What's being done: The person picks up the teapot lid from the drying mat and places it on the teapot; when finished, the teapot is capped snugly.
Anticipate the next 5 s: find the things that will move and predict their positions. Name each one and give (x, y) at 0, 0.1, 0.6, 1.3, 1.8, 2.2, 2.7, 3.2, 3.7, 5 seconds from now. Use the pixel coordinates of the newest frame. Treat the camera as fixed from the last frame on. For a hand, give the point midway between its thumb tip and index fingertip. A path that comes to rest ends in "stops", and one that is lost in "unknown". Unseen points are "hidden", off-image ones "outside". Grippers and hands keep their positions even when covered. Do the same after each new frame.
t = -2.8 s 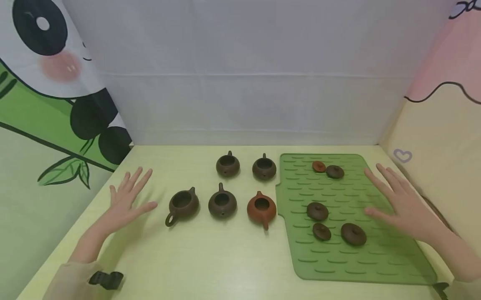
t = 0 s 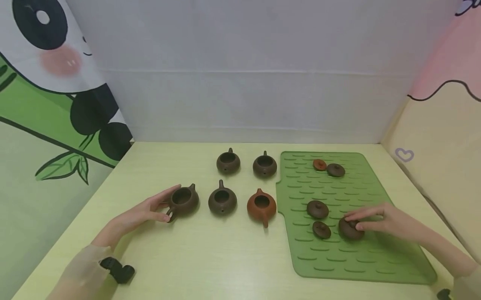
large dark brown teapot lid: (351, 228) (350, 225) (325, 191) (260, 163) (217, 163) (190, 179) (180, 190) (179, 196) stops
right hand: (344, 223) (342, 219) (320, 186) (254, 158) (211, 159) (184, 174) (173, 183) (171, 188) stops

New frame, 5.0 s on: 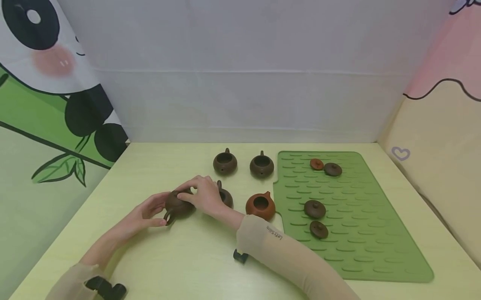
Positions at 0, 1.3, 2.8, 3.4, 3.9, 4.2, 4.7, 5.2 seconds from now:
small dark brown teapot lid: (319, 229) (319, 229) (319, 229) (319, 229) (318, 229) (319, 229) (317, 229) (308, 222)
left hand: (162, 205) (164, 187) (209, 199) stops
right hand: (170, 193) (209, 168) (299, 202) (311, 222) (313, 225) (312, 225) (311, 226) (303, 219)

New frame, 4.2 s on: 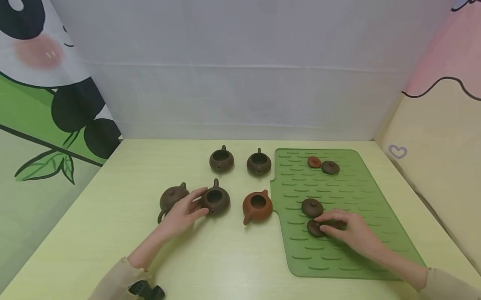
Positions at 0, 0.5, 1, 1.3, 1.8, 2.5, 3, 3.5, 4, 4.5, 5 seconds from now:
small dark brown teapot lid: (316, 228) (315, 228) (306, 221) (289, 216) (249, 203) (218, 196) stops
right hand: (310, 224) (309, 225) (301, 219) (285, 213) (244, 201) (213, 192) (209, 191) (207, 192) (207, 193) (209, 189) (214, 179)

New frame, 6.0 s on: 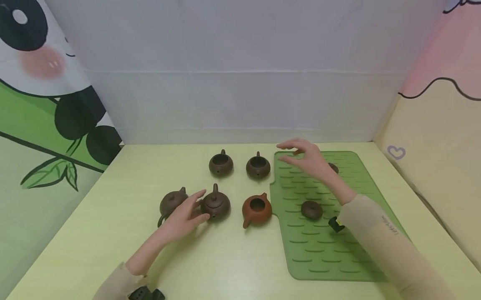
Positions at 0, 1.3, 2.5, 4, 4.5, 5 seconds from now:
small red clay teapot lid: (313, 165) (313, 165) (312, 164) (310, 160) (297, 161) (276, 172)
left hand: (201, 201) (241, 209) (240, 211) unknown
right hand: (272, 152) (308, 147) (307, 162) (305, 158) (292, 160) (272, 171)

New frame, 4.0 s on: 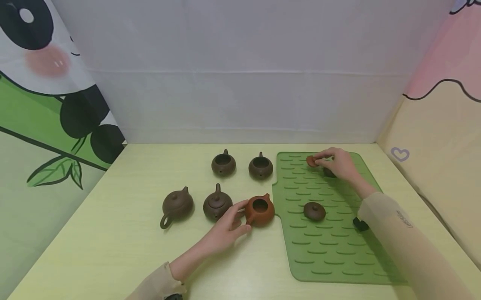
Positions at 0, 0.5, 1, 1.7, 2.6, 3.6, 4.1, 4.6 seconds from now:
small red clay teapot lid: (313, 161) (299, 162) (279, 173) (263, 190) (259, 204) stops
right hand: (307, 159) (294, 161) (274, 172) (258, 190) (254, 203) (258, 201) (282, 196) (300, 204)

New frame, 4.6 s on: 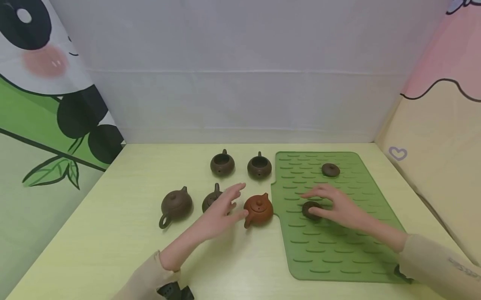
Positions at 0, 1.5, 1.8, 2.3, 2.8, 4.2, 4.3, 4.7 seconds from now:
medium dark brown teapot lid: (312, 210) (312, 210) (312, 209) (312, 209) (308, 201) (244, 141) (241, 139) (225, 130)
left hand: (240, 196) (213, 157) (211, 161) stops
right hand: (298, 204) (305, 206) (306, 206) (306, 207) (303, 198) (239, 138) (235, 136) (221, 127)

